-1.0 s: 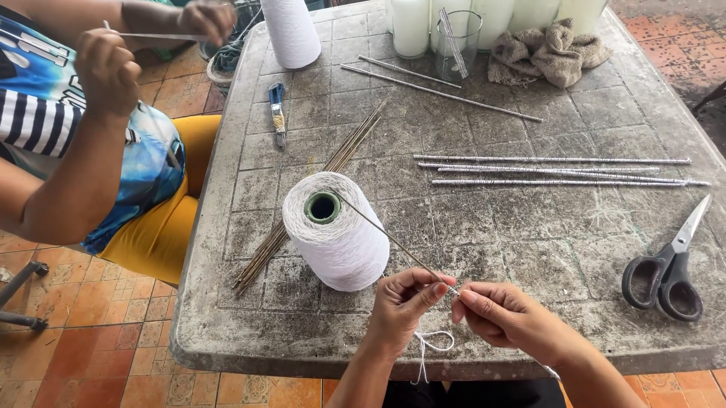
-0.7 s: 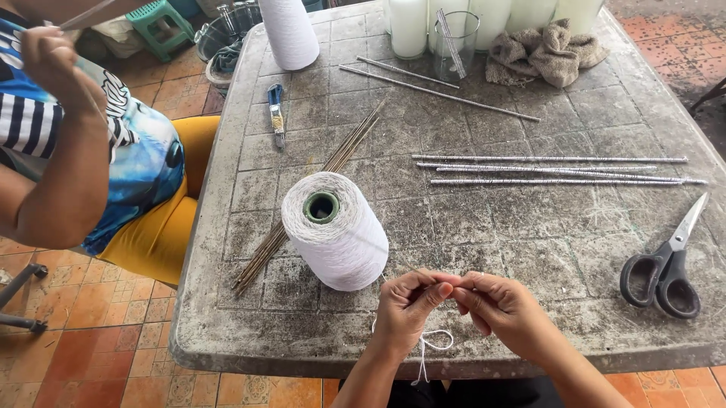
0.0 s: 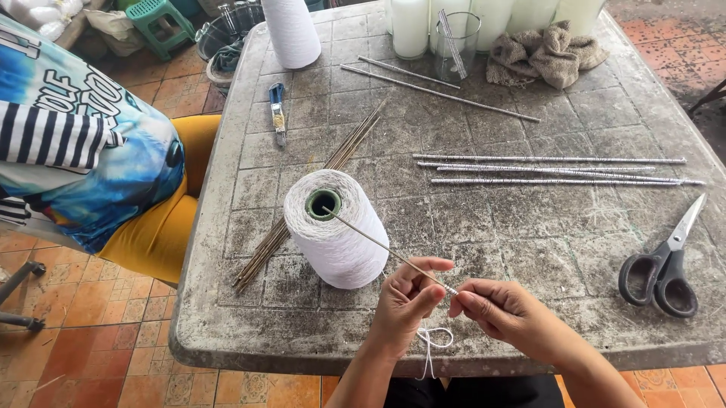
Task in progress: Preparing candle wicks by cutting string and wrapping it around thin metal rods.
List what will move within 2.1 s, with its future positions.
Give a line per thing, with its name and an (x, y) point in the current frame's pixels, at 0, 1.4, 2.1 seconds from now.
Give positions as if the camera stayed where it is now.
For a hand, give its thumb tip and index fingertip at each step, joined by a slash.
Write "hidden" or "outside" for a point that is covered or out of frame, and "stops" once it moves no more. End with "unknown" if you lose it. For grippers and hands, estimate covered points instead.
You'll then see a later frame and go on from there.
thin metal rod: (431, 278) (586, 294) outside
white string: (431, 338) (469, 340) (552, 307)
left hand: (442, 290)/(449, 275) (531, 301)/(539, 301) (449, 324)/(447, 339)
right hand: (462, 298)/(454, 321) (565, 301)/(552, 292) outside

